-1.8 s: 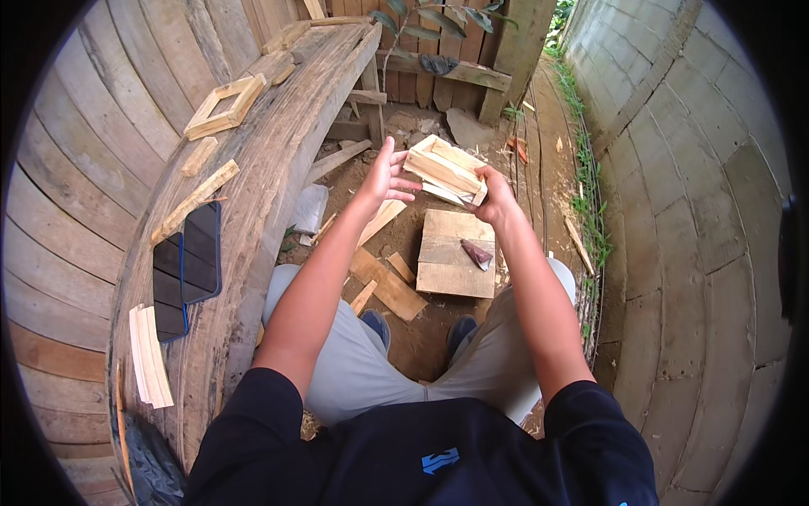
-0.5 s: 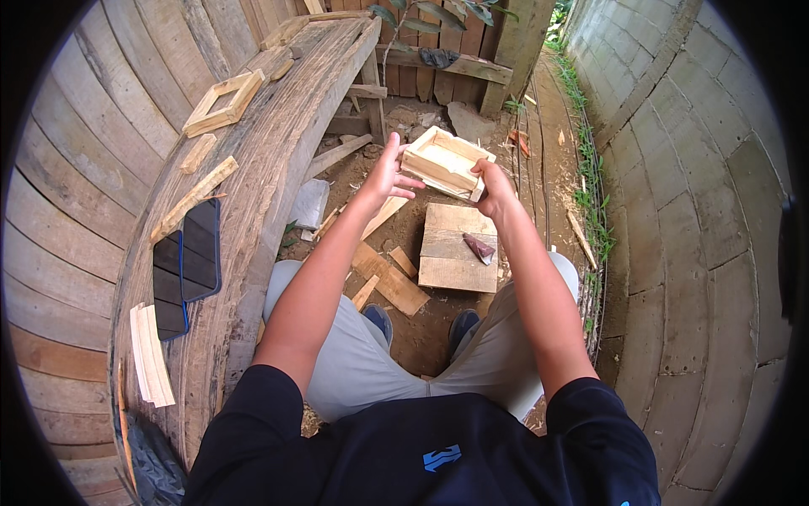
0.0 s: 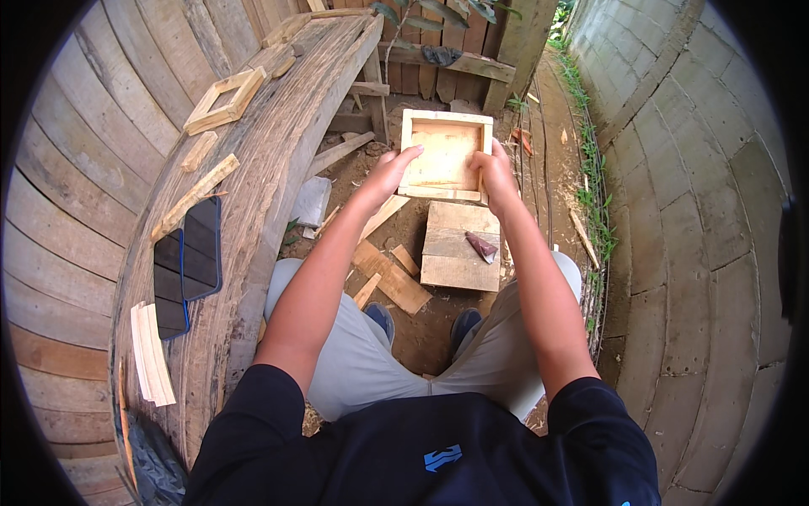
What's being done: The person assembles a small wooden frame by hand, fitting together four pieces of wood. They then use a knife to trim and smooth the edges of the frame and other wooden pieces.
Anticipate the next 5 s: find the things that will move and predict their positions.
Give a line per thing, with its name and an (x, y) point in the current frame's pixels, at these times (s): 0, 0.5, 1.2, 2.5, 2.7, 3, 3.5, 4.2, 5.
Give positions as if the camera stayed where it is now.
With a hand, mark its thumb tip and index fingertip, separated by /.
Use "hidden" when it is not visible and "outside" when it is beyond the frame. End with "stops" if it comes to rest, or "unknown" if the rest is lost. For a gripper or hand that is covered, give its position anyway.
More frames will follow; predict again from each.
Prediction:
shallow wooden box with a bottom: (445, 156) (424, 157) (400, 138) (284, 104) (267, 112) (272, 108) (318, 81) (380, 99) (339, 76)
left hand: (419, 146)/(419, 156) (397, 139)/(395, 154) (366, 140)/(379, 149) (360, 137)/(375, 137) (359, 129)/(375, 135) (352, 123)/(373, 132) (295, 122)/(345, 94) (373, 109)/(366, 103) (326, 111)/(359, 101)
right hand: (474, 162)/(471, 141) (460, 147)/(458, 138) (425, 174)/(441, 155) (321, 84)/(333, 80) (299, 127)/(285, 96) (289, 131)/(281, 109) (352, 97)/(345, 76) (432, 132)/(413, 117) (372, 68)/(374, 83)

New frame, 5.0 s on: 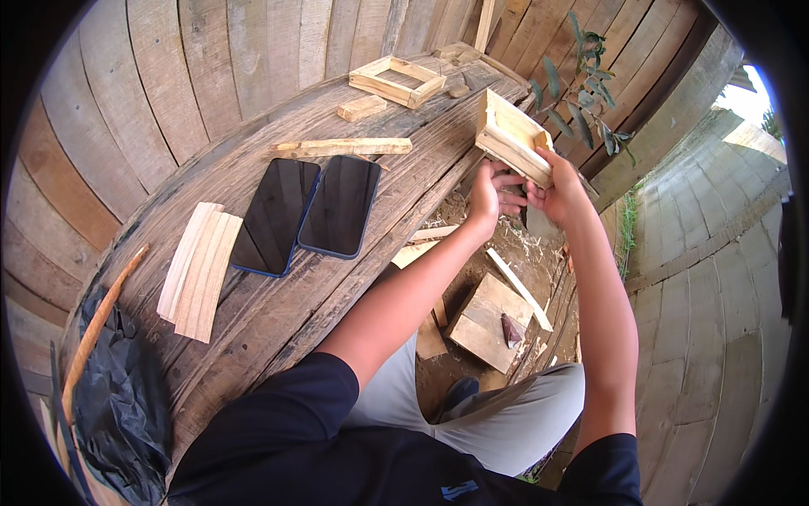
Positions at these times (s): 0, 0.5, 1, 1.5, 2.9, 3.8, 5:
shallow wooden box with a bottom: (513, 138) (452, 123) (443, 126) stops
open square wooden frame: (397, 80) (397, 80) (397, 80) (387, 78) (557, 216) (551, 227) (552, 237)
left hand: (486, 158)/(506, 164) (519, 197)/(519, 201) (518, 197)/(521, 198) (526, 195)/(528, 199) (529, 193)/(529, 186) (525, 196)/(522, 202) (529, 205)/(523, 213)
right hand: (539, 150)/(530, 160) (474, 120)/(462, 143) (473, 92)/(479, 93) (404, 86)/(408, 80) (583, 249)/(574, 229) (587, 246)/(567, 238) (581, 248)/(567, 254)

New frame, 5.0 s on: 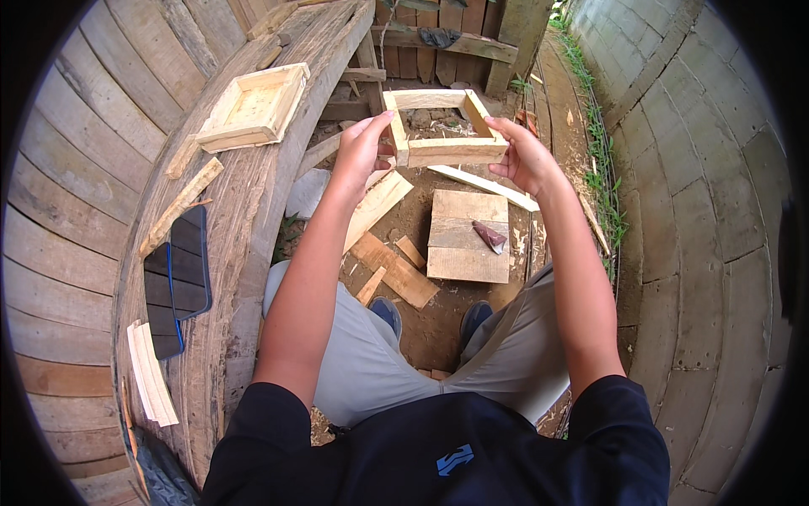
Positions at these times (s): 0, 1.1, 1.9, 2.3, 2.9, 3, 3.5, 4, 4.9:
open square wooden frame: (444, 126) (445, 127) (449, 126) (445, 126) (447, 128) (449, 127) (451, 106) stops
left hand: (389, 112)/(399, 122) (392, 116)/(401, 126) (399, 115)/(407, 127) (400, 115)/(404, 128) (396, 113)/(406, 131) (390, 109)/(403, 126) (425, 130)/(398, 85) (441, 128)/(407, 81) (428, 119)/(428, 124)
right hand: (489, 117)/(482, 132) (489, 118)/(481, 131) (496, 118)/(486, 124) (492, 118)/(483, 125) (491, 118)/(486, 128) (493, 116)/(488, 128) (498, 125)/(473, 130) (487, 140)/(463, 145) (488, 133)/(469, 137)

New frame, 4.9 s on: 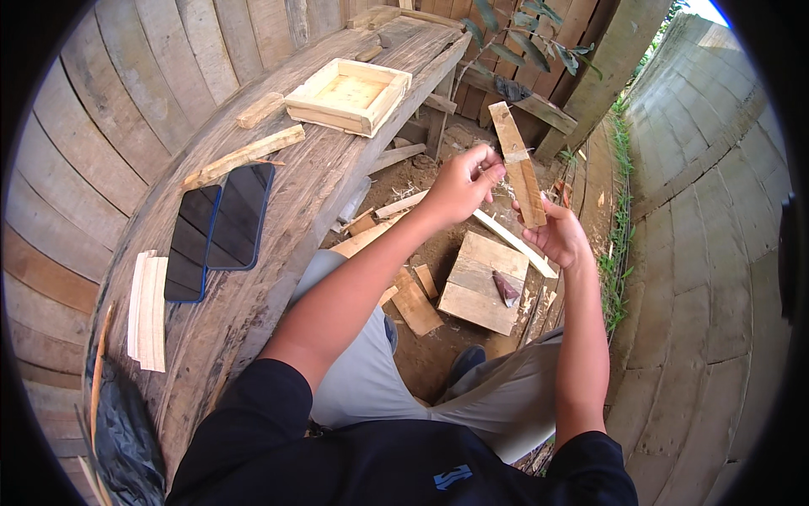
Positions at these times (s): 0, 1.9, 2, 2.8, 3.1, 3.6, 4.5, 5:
open square wooden frame: (517, 163) (490, 207) (490, 207) (489, 227) (494, 221) (493, 230) (495, 218) (495, 201)
left hand: (504, 169)/(500, 172) (463, 151)/(467, 152) (461, 151)/(464, 150) (492, 212)/(471, 191) (493, 207)/(476, 190) (493, 203)/(477, 191) (500, 201)/(488, 190) (497, 198)/(485, 178)
right hand: (542, 197)/(523, 194) (512, 205)/(524, 187) (514, 205)/(527, 186) (520, 212)/(518, 189) (523, 207)/(521, 184) (522, 206)/(523, 185) (524, 209)/(522, 182) (522, 206)/(532, 179)

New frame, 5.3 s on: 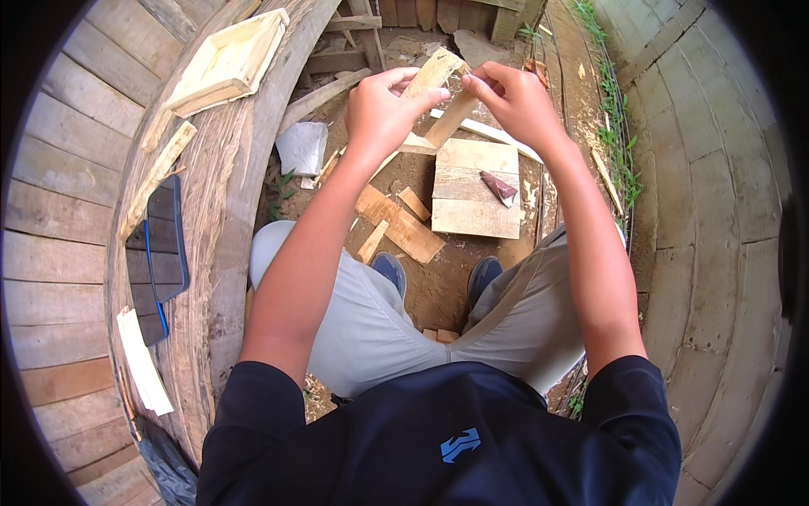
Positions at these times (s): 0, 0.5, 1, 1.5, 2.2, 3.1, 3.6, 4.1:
open square wooden frame: (437, 101) (438, 80) (435, 66) (444, 74) (419, 90) (420, 87) (437, 95) (452, 110)
left hand: (446, 97)/(424, 79) (445, 109)/(419, 90) (440, 107)/(419, 90) (442, 105)/(422, 91) (421, 74)/(403, 66) (388, 55)/(386, 60) (405, 68)/(405, 78) (430, 112)/(419, 114)
right hand: (466, 82)/(478, 84) (466, 73)/(472, 101) (466, 80)/(480, 105) (470, 77)/(490, 108) (500, 85)/(495, 57) (454, 105)/(469, 107) (465, 106)/(488, 97) (494, 111)/(504, 97)

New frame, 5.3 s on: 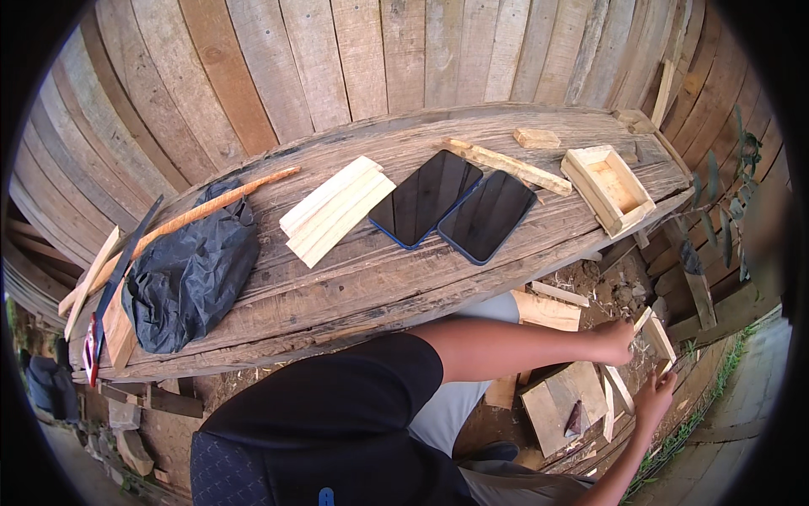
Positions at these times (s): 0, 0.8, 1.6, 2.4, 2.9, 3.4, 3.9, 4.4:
open square wooden frame: (645, 354) (643, 350) (623, 353) (659, 381) (669, 387) (652, 377) (646, 369) (637, 361)
long wide pale wooden plank: (541, 311) (541, 311) (541, 311) (541, 311) (541, 311) (489, 299) (492, 313) (497, 299)
left hand: (625, 357)/(624, 328) (627, 342)/(618, 342) (599, 335)/(589, 340) (565, 398)/(571, 388) (607, 351)/(606, 341) (496, 306)/(507, 278) (484, 317)/(495, 303) (506, 285)/(490, 292)
right hand: (655, 373)/(662, 377) (662, 364)/(671, 366) (635, 356)/(651, 358) (675, 393)/(683, 397) (678, 403)/(680, 413) (672, 387)/(678, 392) (667, 379)/(676, 379) (658, 373)/(667, 372)

